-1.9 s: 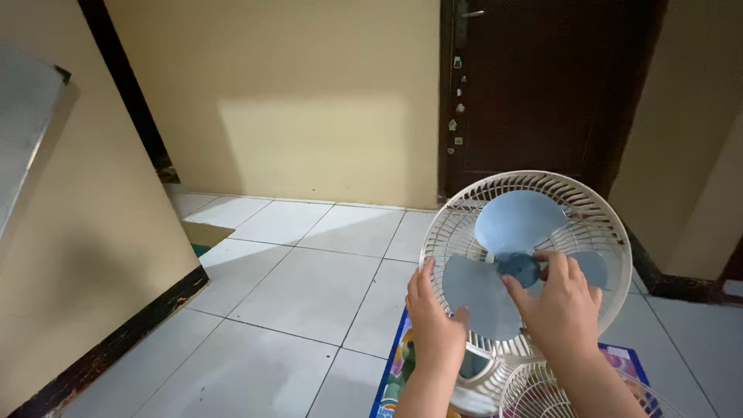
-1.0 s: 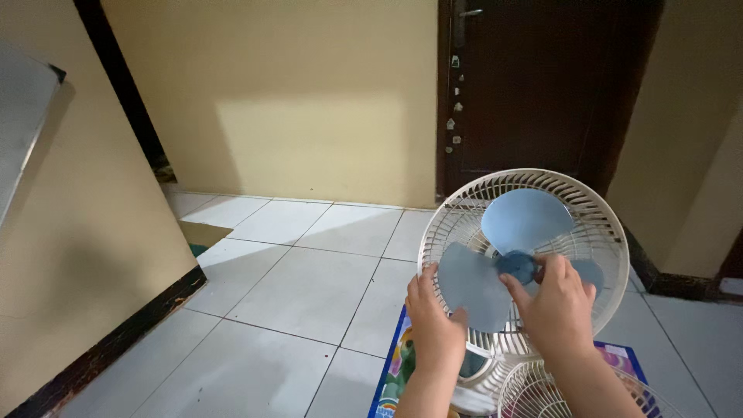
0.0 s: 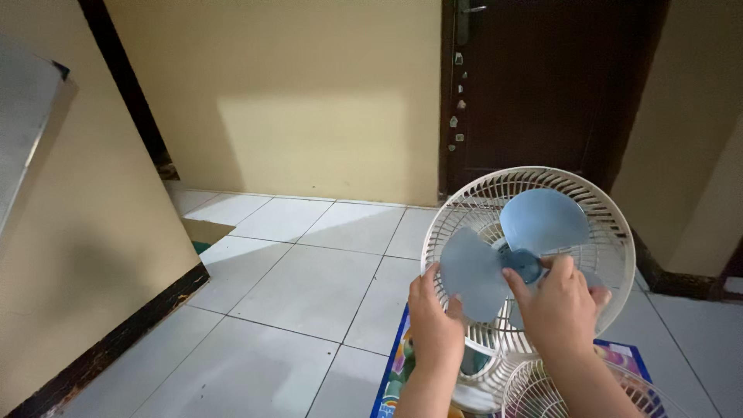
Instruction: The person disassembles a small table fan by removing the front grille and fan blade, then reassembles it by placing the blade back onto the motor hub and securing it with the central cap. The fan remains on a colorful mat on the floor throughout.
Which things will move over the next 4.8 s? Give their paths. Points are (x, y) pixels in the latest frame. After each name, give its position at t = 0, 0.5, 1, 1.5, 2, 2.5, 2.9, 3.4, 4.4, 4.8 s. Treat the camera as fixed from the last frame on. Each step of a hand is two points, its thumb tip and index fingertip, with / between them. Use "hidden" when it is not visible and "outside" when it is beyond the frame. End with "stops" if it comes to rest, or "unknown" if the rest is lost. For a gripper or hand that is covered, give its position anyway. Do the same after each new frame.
left hand: (457, 299)/(435, 265) (463, 301)/(435, 266) (474, 308)/(432, 263) (467, 303)/(435, 266) (469, 296)/(440, 264) (464, 293)/(437, 261) (474, 282)/(418, 248) (477, 290)/(421, 258) (473, 286)/(425, 264) (458, 305)/(425, 266)
right hand: (508, 276)/(547, 269) (507, 275)/(546, 267) (515, 280)/(541, 268) (513, 283)/(545, 279) (527, 273)/(548, 266) (575, 261)/(594, 254) (542, 275)/(572, 265) (529, 280)/(552, 282) (521, 284)/(537, 309) (536, 276)/(557, 275)

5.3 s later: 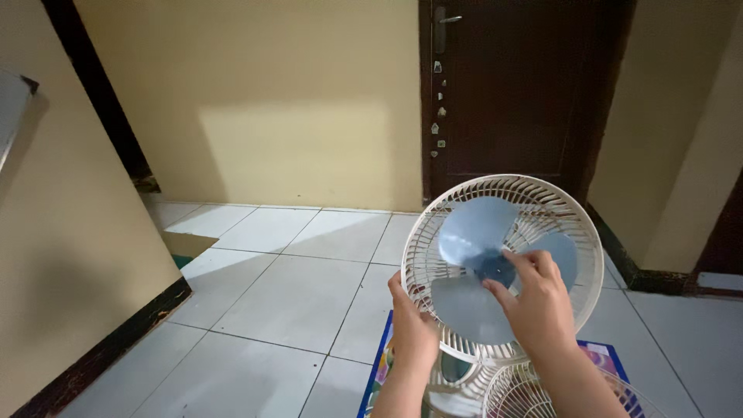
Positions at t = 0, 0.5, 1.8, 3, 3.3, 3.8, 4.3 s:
left hand: (427, 311)/(406, 271) (440, 305)/(407, 275) (461, 371)/(443, 344) (486, 392)/(475, 391) (489, 398)/(480, 396) (503, 411)/(491, 403) (518, 400)/(513, 391)
right hand: (486, 285)/(505, 252) (484, 281)/(518, 264) (511, 410)/(519, 396) (499, 413)/(494, 383) (499, 414)/(496, 386) outside/(504, 396) (520, 413)/(512, 389)

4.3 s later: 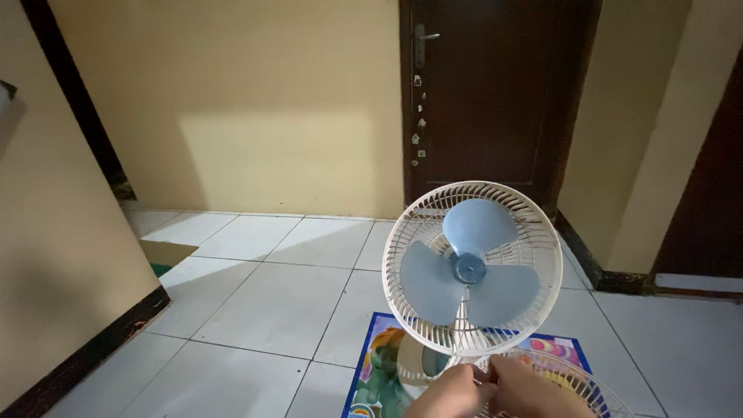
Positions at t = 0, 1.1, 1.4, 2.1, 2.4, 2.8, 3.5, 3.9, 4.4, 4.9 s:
small white blade cap: hidden (497, 302) (500, 294) (493, 268) (479, 273) (473, 270) (482, 267) (516, 278) hidden hidden
left hand: (493, 393)/(489, 385) (446, 300)/(429, 287) (438, 301)/(375, 265) (445, 305)/(388, 284) (445, 305)/(388, 286) (449, 308)/(390, 288) (450, 303)/(385, 281) (447, 296)/(381, 267) (441, 296)/(389, 274) (443, 301)/(387, 279)
right hand: (496, 406)/(488, 383) (482, 310)/(496, 299) (488, 301)/(496, 288) (494, 274)/(495, 257) (478, 281)/(489, 265) (471, 277)/(482, 262) (479, 281)/(492, 268) (516, 257)/(514, 262) (488, 277)/(509, 267) (487, 275)/(497, 266)

